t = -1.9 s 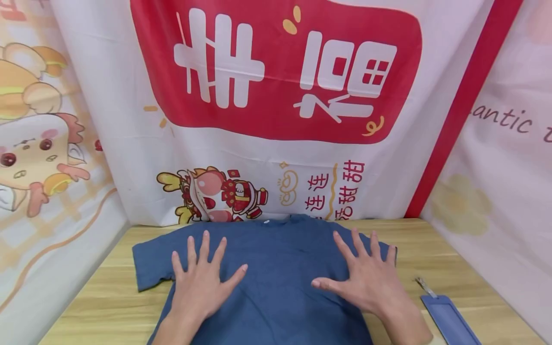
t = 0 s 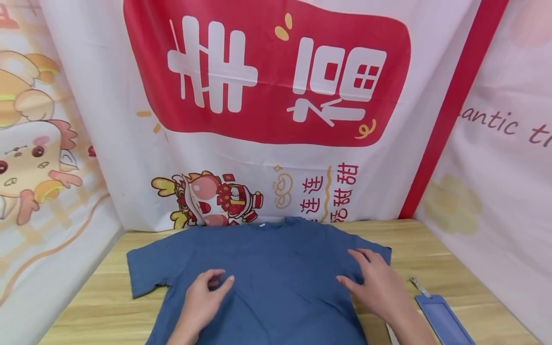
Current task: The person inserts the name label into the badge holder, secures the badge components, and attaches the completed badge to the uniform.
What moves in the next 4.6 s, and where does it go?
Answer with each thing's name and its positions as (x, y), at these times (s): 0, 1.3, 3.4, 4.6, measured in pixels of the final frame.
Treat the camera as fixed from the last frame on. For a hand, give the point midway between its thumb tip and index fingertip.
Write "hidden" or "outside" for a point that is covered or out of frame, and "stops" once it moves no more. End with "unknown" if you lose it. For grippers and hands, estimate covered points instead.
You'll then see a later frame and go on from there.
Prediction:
blue badge holder: (445, 322) hidden (428, 310) (425, 310)
left hand: (225, 274) (270, 283) (375, 293) (375, 300)
right hand: (338, 266) (402, 280) (436, 301) (427, 292)

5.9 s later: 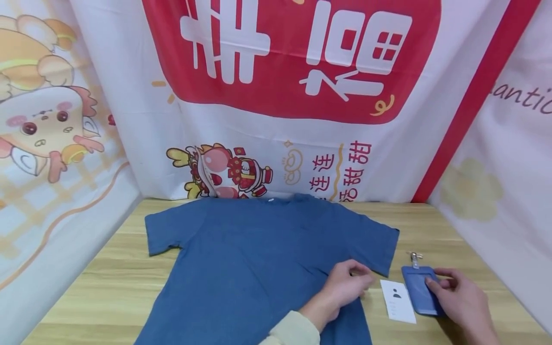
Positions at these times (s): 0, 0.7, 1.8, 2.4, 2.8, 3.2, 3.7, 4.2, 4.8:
blue badge holder: (423, 290) (414, 280) (361, 274) (308, 259) (290, 260) stops
metal badge clip with clear strap: (415, 259) (401, 252) (352, 242) (305, 229) (287, 231) (286, 231) (289, 233) (287, 232) (285, 231)
left hand: (370, 275) (381, 273) (346, 252) (296, 237) (277, 239) (272, 239) stops
right hand: (429, 273) (420, 263) (368, 262) (316, 250) (299, 251) (294, 255) stops

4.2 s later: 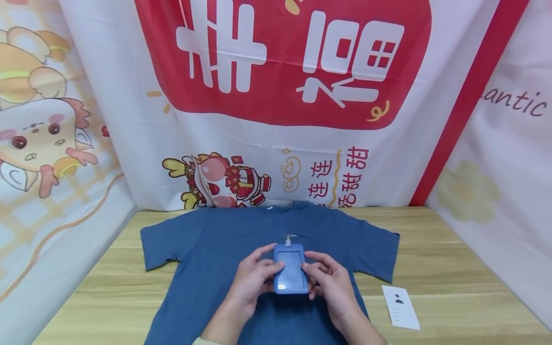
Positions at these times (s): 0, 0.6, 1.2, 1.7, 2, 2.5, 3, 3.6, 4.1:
blue badge holder: (290, 269) (289, 269) (282, 278) (281, 281) (285, 283) (285, 289) stops
metal badge clip with clear strap: (288, 240) (286, 239) (275, 247) (274, 245) (278, 244) (274, 247) (274, 247) (284, 248) (285, 248)
left hand: (277, 252) (274, 251) (268, 250) (270, 251) (274, 250) (269, 244) (269, 241) (279, 244) (281, 244)
right hand: (298, 257) (296, 260) (288, 266) (287, 270) (288, 268) (286, 273) (286, 271) (285, 264) (284, 264)

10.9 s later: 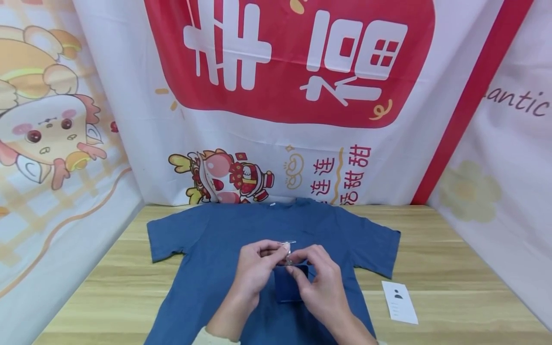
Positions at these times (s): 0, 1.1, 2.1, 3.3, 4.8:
blue badge holder: (289, 285) (283, 284) (286, 273) (292, 264) (295, 256)
metal badge clip with clear strap: (287, 249) (285, 253) (280, 250) (270, 286) (269, 285)
left hand: (284, 243) (284, 247) (276, 238) (267, 269) (278, 253)
right hand: (284, 263) (282, 263) (284, 264) (301, 245) (307, 243)

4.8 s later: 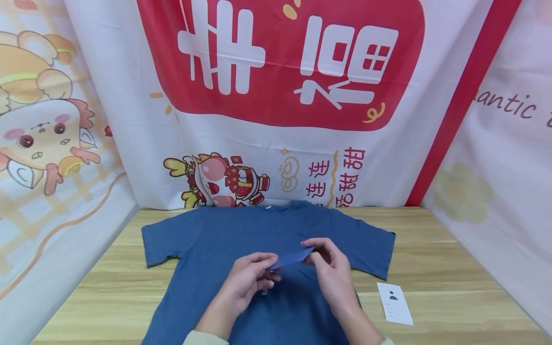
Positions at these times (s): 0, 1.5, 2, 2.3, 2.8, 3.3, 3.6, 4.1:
left hand: (273, 256) (265, 248) (265, 249) (265, 248) (264, 247) (264, 247) (263, 246) (260, 243)

